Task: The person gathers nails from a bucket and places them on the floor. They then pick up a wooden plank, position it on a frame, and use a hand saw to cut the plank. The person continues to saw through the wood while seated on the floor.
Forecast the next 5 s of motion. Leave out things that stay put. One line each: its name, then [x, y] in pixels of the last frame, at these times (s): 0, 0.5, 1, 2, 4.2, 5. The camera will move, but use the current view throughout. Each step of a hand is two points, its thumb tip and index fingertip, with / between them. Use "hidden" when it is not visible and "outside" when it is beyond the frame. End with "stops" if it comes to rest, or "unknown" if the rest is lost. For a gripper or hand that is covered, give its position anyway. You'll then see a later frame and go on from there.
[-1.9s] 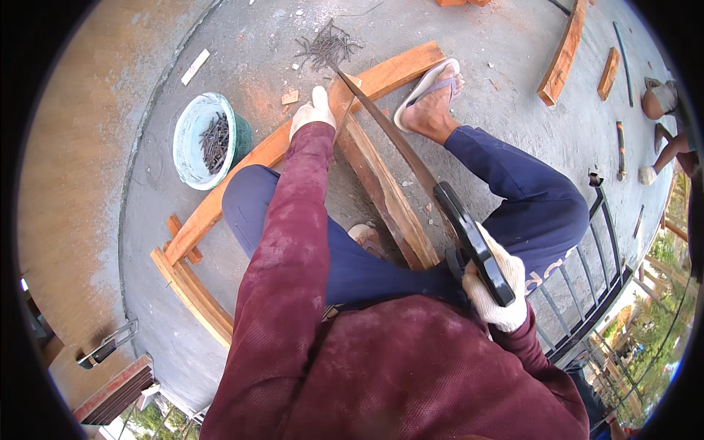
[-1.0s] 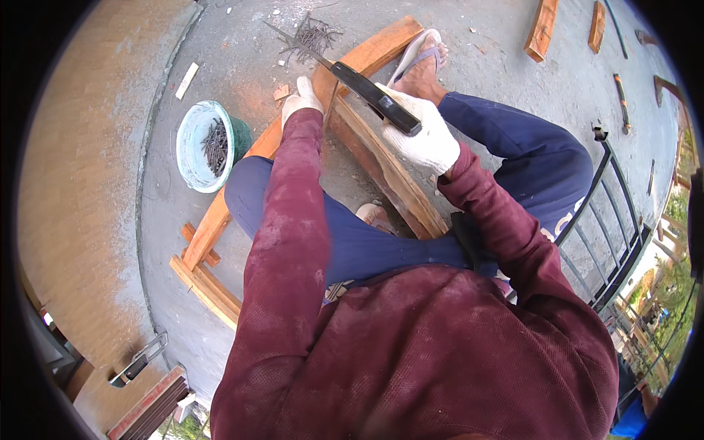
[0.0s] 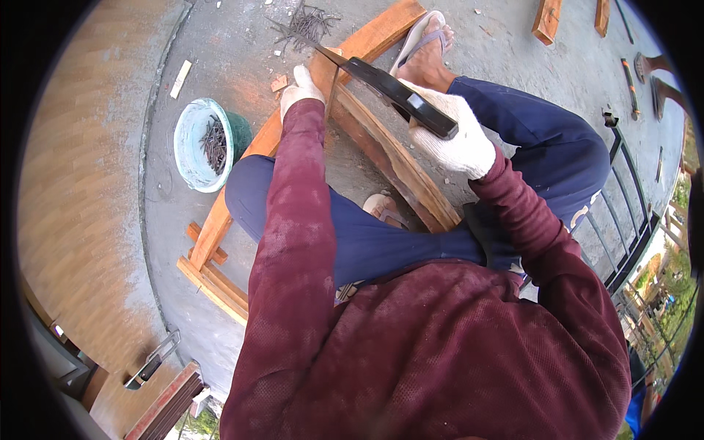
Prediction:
hand saw with black handle: [361, 70] [368, 82] [434, 57] [398, 62] [188, 44] hidden
long wooden plank with white paint stains: [323, 79] [321, 78] [296, 148] [312, 126] [326, 266] [308, 283]
left hand: [297, 65]/[300, 85] [296, 73]/[293, 86] [315, 86]/[287, 82] [291, 187]/[271, 167] [294, 231]/[281, 235] [432, 425]/[429, 416]
right hand: [415, 138]/[405, 99] [419, 145]/[407, 105] [483, 137]/[482, 89] [467, 131]/[465, 106] [242, 22]/[244, 21] unknown

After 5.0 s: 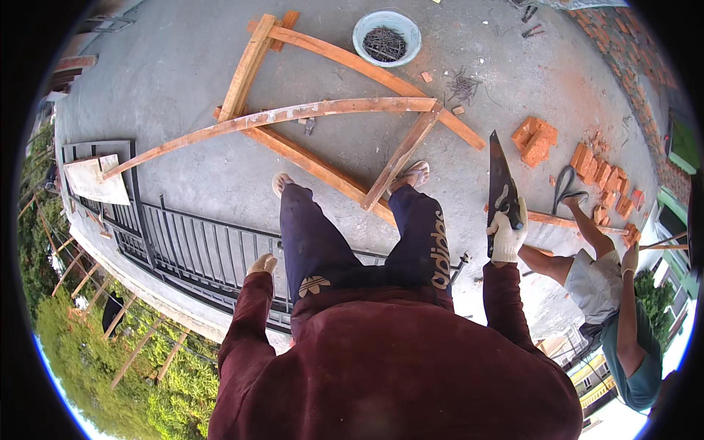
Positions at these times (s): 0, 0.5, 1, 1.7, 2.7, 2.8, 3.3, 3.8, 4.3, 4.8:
hand saw with black handle: [500, 189] [395, 238] [284, 210] [259, 215] [249, 153] [261, 155] [292, 152] [297, 151] [270, 165] [297, 154]
long wooden plank with white paint stains: [275, 115] [275, 115] [275, 115] [275, 115] [275, 115] [275, 115] [267, 105] [248, 94] [254, 105] [251, 104]
left hand: [274, 261]/[270, 257] [203, 202]/[203, 195] [172, 217]/[171, 214] [151, 165]/[157, 159] [167, 137]/[168, 124] [173, 137]/[175, 124] [186, 126]/[188, 127] [179, 110]/[181, 115] [183, 114]/[188, 118] [182, 122]/[184, 122]
right hand: [498, 216]/[517, 197] [378, 264]/[415, 246] [270, 228]/[301, 215] [240, 235]/[269, 236] [232, 180]/[246, 177] [244, 178]/[258, 176] [283, 163]/[298, 158] [294, 164]/[300, 165] [270, 162]/[272, 160] [296, 161]/[298, 163]

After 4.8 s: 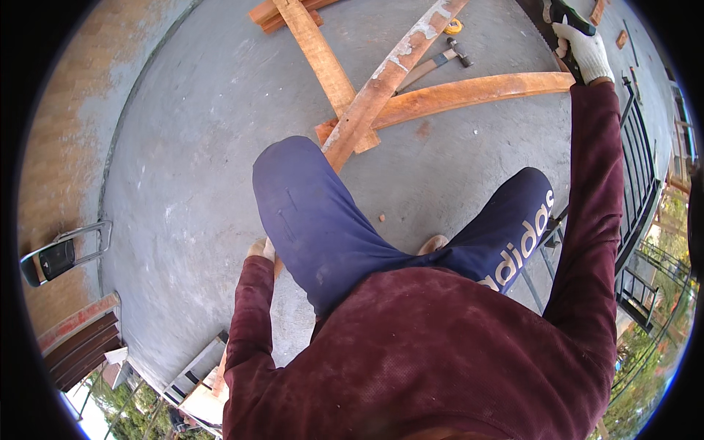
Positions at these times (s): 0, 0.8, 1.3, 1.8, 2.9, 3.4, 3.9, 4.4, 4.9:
hand saw with black handle: [550, 18] [545, 15] [535, 14] [540, 14] [548, 18] [547, 27] [540, 20] [537, 26] [543, 57]
long wooden plank with white paint stains: [350, 130] [361, 97] [359, 98] [358, 100] [364, 93] [370, 97] [363, 102] [366, 97] [367, 95]
left hand: [275, 231]/[277, 234] [265, 189]/[283, 187] [269, 188]/[286, 183] [272, 185]/[287, 186] [355, 134]/[341, 103] [367, 119]/[346, 98] [359, 109]/[331, 115] [359, 99]/[338, 111] [358, 103]/[337, 113]
right hand: [560, 24]/[562, 28] [552, 48]/[556, 29] [542, 47]/[546, 26] [542, 43]/[544, 24] [556, 41]/[556, 48] [551, 49]/[550, 42] [547, 50]/[546, 35] [537, 52]/[538, 37] [534, 109]/[555, 81]

